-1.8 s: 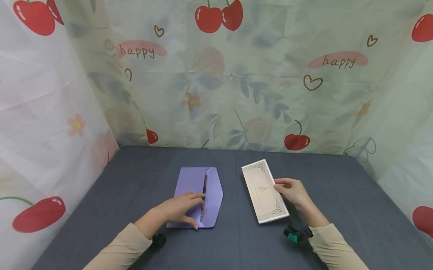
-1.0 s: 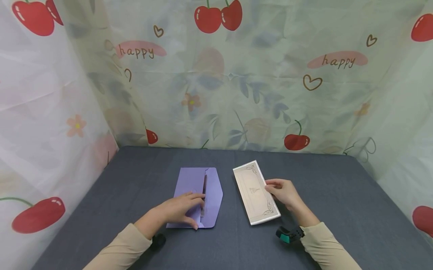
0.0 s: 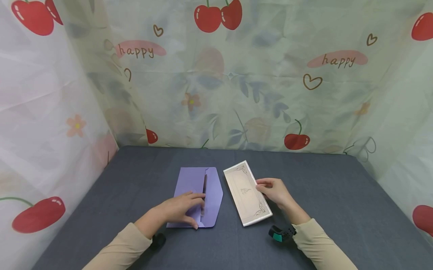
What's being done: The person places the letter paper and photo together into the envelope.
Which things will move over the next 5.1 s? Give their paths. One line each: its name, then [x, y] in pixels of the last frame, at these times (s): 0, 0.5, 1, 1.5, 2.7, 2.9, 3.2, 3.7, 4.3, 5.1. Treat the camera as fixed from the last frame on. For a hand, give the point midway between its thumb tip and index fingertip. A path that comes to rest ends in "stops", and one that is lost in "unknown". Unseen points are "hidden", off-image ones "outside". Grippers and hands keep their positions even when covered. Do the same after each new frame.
folded cream letter paper with photo: [248, 193] [244, 193] [239, 193] [236, 194] [229, 194] [229, 194] [227, 194] [224, 194] [220, 194] [217, 194]
right hand: [255, 182] [251, 182] [247, 183] [244, 184] [237, 184] [237, 184] [235, 184] [232, 184] [229, 185] [226, 186]

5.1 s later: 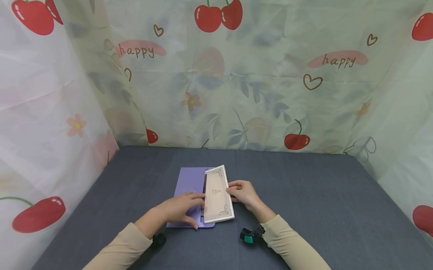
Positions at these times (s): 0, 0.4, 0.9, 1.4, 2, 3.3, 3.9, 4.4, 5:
folded cream letter paper with photo: [217, 194] [216, 195] [215, 195] [214, 195] [213, 195] [211, 196] stops
right hand: [226, 186] [225, 187] [224, 188] [223, 188] [222, 189] [218, 188] [216, 189] stops

